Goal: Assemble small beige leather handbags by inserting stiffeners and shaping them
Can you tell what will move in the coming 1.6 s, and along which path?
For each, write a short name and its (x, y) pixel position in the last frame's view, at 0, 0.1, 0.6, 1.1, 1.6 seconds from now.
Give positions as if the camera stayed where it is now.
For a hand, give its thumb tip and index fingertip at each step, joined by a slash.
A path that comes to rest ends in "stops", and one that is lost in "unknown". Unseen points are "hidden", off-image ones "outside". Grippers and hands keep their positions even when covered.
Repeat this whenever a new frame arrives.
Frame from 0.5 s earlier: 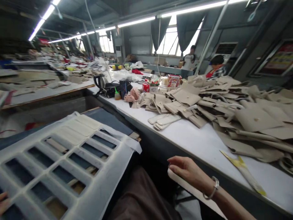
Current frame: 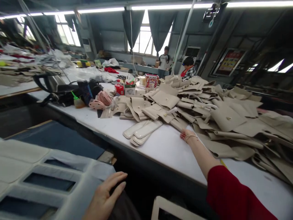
beige leather handbag body with gold clasp: (179, 124) (178, 122) (183, 129) (224, 216) hidden
left hand: (124, 183)/(127, 177) (133, 175)/(135, 170) (163, 145)/(164, 139) (186, 162)/(187, 170) outside/(148, 211)
right hand: (183, 127)/(182, 128) (183, 123)/(183, 125) (199, 132)/(199, 132) outside unknown

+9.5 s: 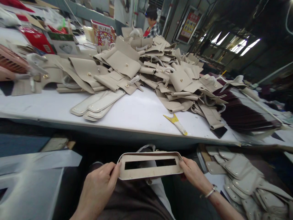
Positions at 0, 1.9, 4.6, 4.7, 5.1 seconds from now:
slotted beige stiffener frame: (150, 164) hidden hidden hidden (157, 204)
beige leather handbag body with gold clasp: (150, 170) hidden hidden (163, 199) (163, 199)
left hand: (119, 165)/(114, 179) outside/(30, 215) unknown

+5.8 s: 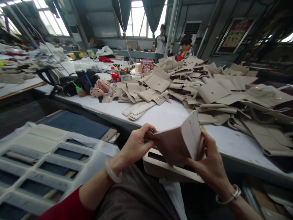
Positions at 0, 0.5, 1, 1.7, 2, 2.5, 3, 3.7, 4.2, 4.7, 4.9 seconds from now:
slotted beige stiffener frame: (167, 164) (167, 164) (150, 156) hidden hidden hidden hidden hidden hidden hidden hidden
beige leather handbag body with gold clasp: (172, 172) (172, 172) (168, 170) (166, 167) (166, 166) (166, 164) (169, 163) (174, 162) stops
cream base panel with attached divider: (183, 142) (178, 144) (177, 156) (176, 162) (178, 163) (178, 165) (178, 168) (179, 172) stops
left hand: (154, 142)/(156, 135) (156, 149)/(156, 147) (141, 148)/(149, 147) (142, 149)/(150, 146) (142, 149)/(151, 147) (142, 149)/(150, 147) (143, 148)/(150, 146) stops
right hand: (182, 154)/(200, 129) (179, 157)/(192, 134) (171, 168)/(169, 146) (172, 163)/(165, 153) (165, 161)/(159, 156) (156, 160)/(150, 159) (159, 161)/(148, 155) stops

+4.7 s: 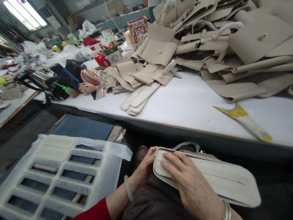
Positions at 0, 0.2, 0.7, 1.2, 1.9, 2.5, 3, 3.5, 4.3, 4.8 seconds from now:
beige leather handbag body with gold clasp: (202, 180) (203, 181) (204, 183) (205, 186) (206, 186) (206, 182) (206, 182) (202, 181) (200, 175) (201, 173)
left hand: (155, 155)/(160, 150) (154, 154)/(160, 150) (155, 155)/(161, 152) (156, 161)/(152, 172) unknown
right hand: (178, 177)/(160, 166) (178, 178)/(160, 167) (179, 181)/(160, 167) (176, 180)/(159, 169) (176, 179)/(160, 169) (176, 179)/(159, 168) (180, 179)/(162, 161) (187, 172)/(183, 159) (237, 156)/(205, 164) (231, 156)/(211, 164)

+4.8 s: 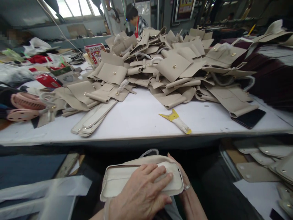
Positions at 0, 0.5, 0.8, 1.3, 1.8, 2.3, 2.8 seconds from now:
beige leather handbag body with gold clasp: (143, 178) (140, 182) (139, 181) (139, 178) (138, 179) (138, 175) (138, 183)
cream base panel with attached divider: (143, 181) (140, 182) (138, 182) (138, 180) (136, 181) (138, 175) (138, 183)
left hand: (171, 200)/(176, 178) outside/(173, 179) outside/(170, 181) outside/(167, 188) (170, 185)/(167, 182) (171, 180)/(164, 178) (174, 165)/(178, 166)
right hand: (168, 152)/(156, 166) (182, 154)/(177, 153) (171, 166)/(165, 163) (165, 150)/(166, 157) (180, 174)/(178, 185) (182, 173)/(180, 181) (176, 173)/(176, 181)

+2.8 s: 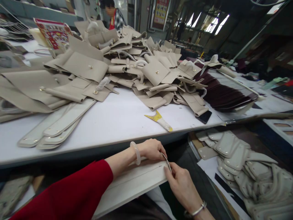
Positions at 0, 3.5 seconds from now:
beige leather handbag body with gold clasp: (133, 185) (140, 182)
cream base panel with attached divider: (133, 185) (139, 181)
left hand: (164, 160)/(166, 160) (152, 177)/(154, 167)
right hand: (166, 166)/(165, 172) (131, 145)/(133, 148)

